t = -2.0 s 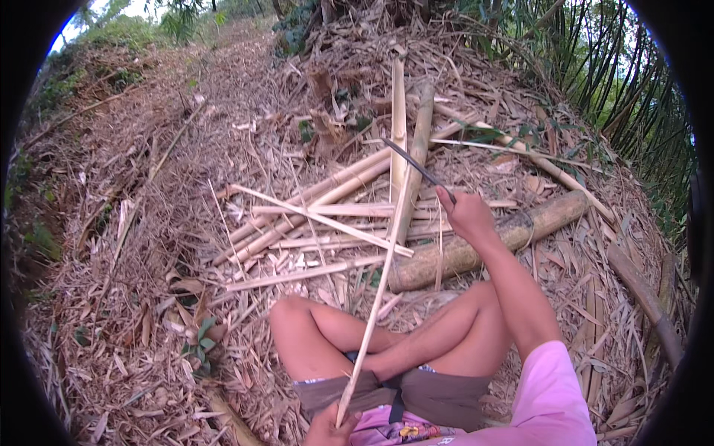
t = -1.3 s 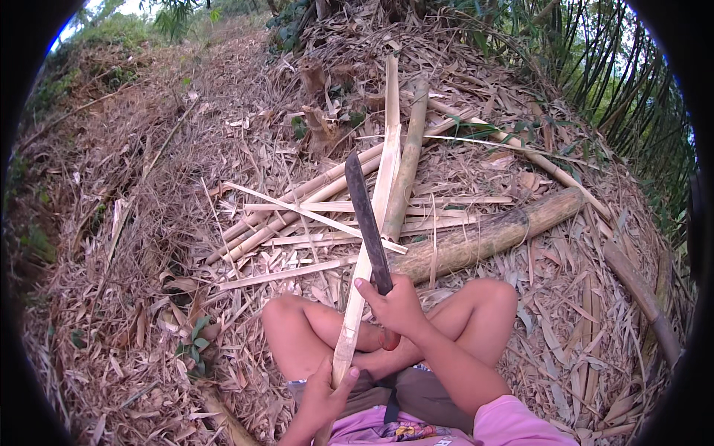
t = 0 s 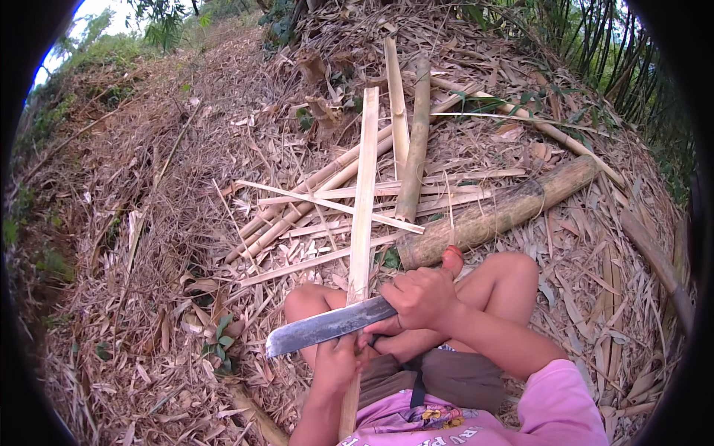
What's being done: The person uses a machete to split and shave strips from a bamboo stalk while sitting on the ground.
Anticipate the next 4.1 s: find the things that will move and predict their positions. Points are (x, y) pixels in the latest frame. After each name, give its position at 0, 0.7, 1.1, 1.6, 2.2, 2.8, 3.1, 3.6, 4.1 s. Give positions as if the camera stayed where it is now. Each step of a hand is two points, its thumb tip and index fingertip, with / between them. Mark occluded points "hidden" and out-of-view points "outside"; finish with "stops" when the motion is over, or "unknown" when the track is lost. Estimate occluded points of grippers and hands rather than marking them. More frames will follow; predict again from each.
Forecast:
machete with reddish handle: (366, 312) (369, 308) (373, 304) (379, 274) (407, 223) (434, 201) (444, 182) (426, 205) (376, 302)
long flat pale bamboo strip: (359, 268) (359, 265) (364, 266) (366, 281) (363, 301) (379, 313) (378, 313) (340, 293) (370, 271)
left hand: (355, 327)/(363, 329) (353, 329)/(365, 333) (357, 330)/(369, 334) (355, 340)/(369, 348) (347, 377)/(358, 383) (346, 394)/(352, 396) (342, 399)/(348, 401) (335, 340)/(348, 338) (364, 321)/(376, 321)
right hand: (368, 327)/(400, 297) (379, 298)/(409, 284) (382, 298)/(412, 276) (390, 283)/(420, 267) (405, 248)/(434, 238) (423, 221)/(445, 223) (440, 198)/(460, 213) (431, 223)/(443, 232) (384, 318)/(415, 296)

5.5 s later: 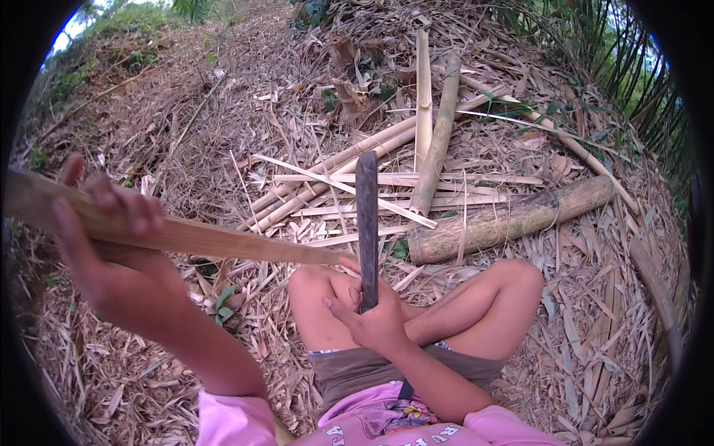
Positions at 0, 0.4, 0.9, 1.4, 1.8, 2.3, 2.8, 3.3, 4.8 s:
machete with reddish handle: (368, 251) (369, 247) (343, 237) (352, 222) (384, 216) (367, 288) (383, 300) (407, 299) (384, 306)
long flat pale bamboo strip: (184, 236) (234, 274) (263, 314) (224, 304) (335, 308) (345, 300) (392, 283) (403, 282) (395, 282)
left hand: (70, 207)/(94, 160) (239, 268)/(246, 244) (265, 306)/(271, 281) (220, 298)/(228, 268) (303, 350)/(265, 323) (344, 334)/(346, 351) (384, 316)/(387, 335) (389, 327)/(390, 345) (387, 322)/(389, 337)
right hand: (332, 301)/(349, 264) (348, 278)/(362, 263) (346, 265)/(355, 263) (347, 267)/(352, 242) (394, 256)/(398, 234) (377, 315)/(386, 292) (387, 315)/(417, 294) (414, 309)/(443, 278) (398, 304)/(428, 293)

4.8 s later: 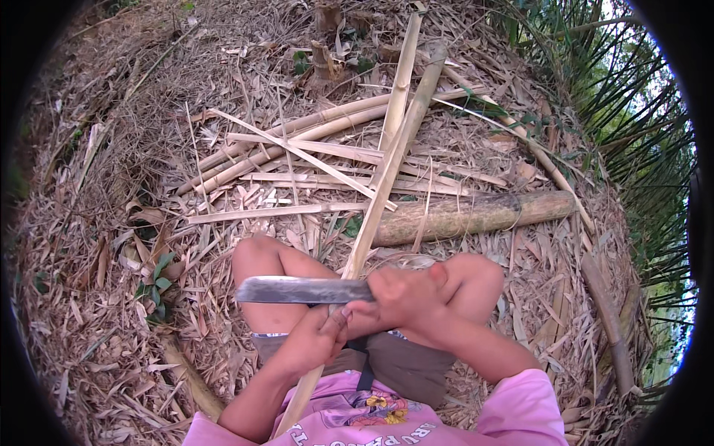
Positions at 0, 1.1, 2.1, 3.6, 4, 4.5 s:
machete with reddish handle: (340, 291) (368, 235) (475, 160) (398, 212) (460, 156) (471, 156)
long flat pale bamboo strip: (355, 265) (354, 269) (364, 292) (359, 264) (369, 270) (322, 249)
left hand: (345, 310)/(346, 326) (339, 328)/(339, 344) (313, 378)/(315, 388) (312, 355)/(327, 361) (309, 377)/(321, 381) (293, 353)/(302, 357)
right hand: (356, 290)/(388, 280) (376, 256)/(407, 250) (470, 175)/(476, 192) (406, 224)/(427, 222) (453, 177)/(462, 186) (471, 170)/(466, 191)

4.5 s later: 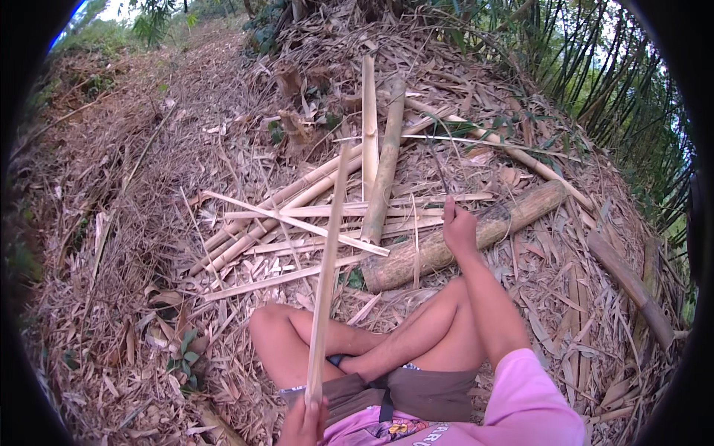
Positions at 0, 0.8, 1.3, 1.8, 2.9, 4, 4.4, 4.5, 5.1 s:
machete with reddish handle: (444, 185) (355, 294) (343, 368) (334, 384) (338, 341) (376, 227) (385, 198) (414, 161) (392, 241)
long flat pale bamboo strip: (322, 307) (340, 318) (343, 324) (338, 340) (331, 336) (341, 307) (348, 306) (350, 315) (351, 302)
left hand: (313, 400)/(323, 403) (325, 327)/(343, 337) (328, 346)/(343, 342) (323, 362)/(340, 366) (316, 374)/(334, 381) (311, 410)/(322, 417) (315, 418)/(322, 428) (315, 421)/(322, 431) (329, 383)/(334, 380)
right hand: (447, 199)/(449, 219) (372, 304)/(384, 299) (349, 378)/(363, 347) (344, 393)/(367, 364) (354, 350)/(387, 329) (393, 227)/(411, 229) (401, 200)/(417, 210) (419, 178)/(429, 196) (376, 254)/(374, 262)

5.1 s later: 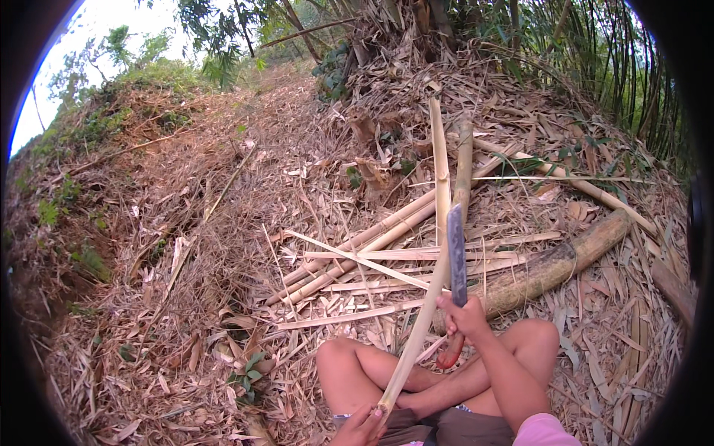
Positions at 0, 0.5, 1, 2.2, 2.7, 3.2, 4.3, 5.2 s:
machete with reddish handle: (459, 284) (453, 291) (402, 374) (395, 390) (409, 369) (456, 263) (484, 234) (399, 362)
long flat pale bamboo strip: (416, 340) (412, 349) (420, 327) (412, 336) (411, 340) (418, 347) (386, 362) (401, 351)
left hand: (380, 413)/(387, 411) (392, 373)/(404, 386) (394, 372)/(404, 388) (388, 392)/(398, 405) (384, 393)/(395, 407) (388, 401)/(397, 416) (366, 408)/(379, 422) (394, 399)/(396, 417)
right hand: (443, 296)/(441, 303) (432, 311)/(430, 317) (405, 390)/(429, 369) (398, 401)/(430, 377) (421, 361)/(453, 347) (451, 280)/(470, 286) (485, 241)/(482, 268) (404, 369)/(433, 357)

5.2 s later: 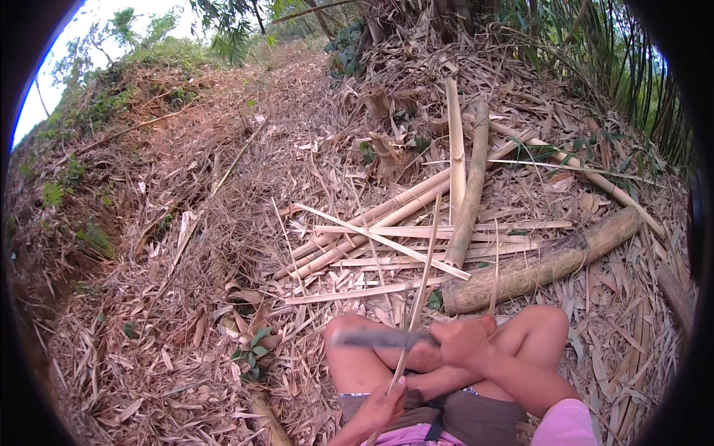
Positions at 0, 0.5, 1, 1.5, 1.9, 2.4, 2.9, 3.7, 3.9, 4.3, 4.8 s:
machete with reddish handle: (411, 340) (425, 350) (432, 323) (473, 253) (486, 234) (449, 265) (474, 259) (398, 357) (405, 354) (433, 326) (428, 328)
long flat pale bamboo strip: (413, 329) (424, 328) (424, 342) (420, 345) (419, 340) (408, 319) (424, 325) (409, 321) (408, 323) (401, 328) (410, 332)
left hand: (403, 378)/(404, 397) (410, 383)/(408, 401) (409, 393)/(400, 415) (400, 405)/(389, 425) (388, 411)/(386, 425) (393, 352)/(397, 374) (378, 384)/(400, 395) (404, 367)/(399, 387) (404, 368)/(397, 386) (398, 370)/(391, 380) (404, 374)/(404, 380)
right hand: (416, 348)/(445, 337) (425, 362)/(456, 338) (443, 323)/(468, 313) (472, 264)/(492, 273) (491, 241)/(501, 263) (430, 286)/(434, 299) (448, 271)/(453, 279) (397, 371)/(430, 354) (403, 367)/(439, 349) (435, 339)/(467, 318) (432, 338)/(463, 318)

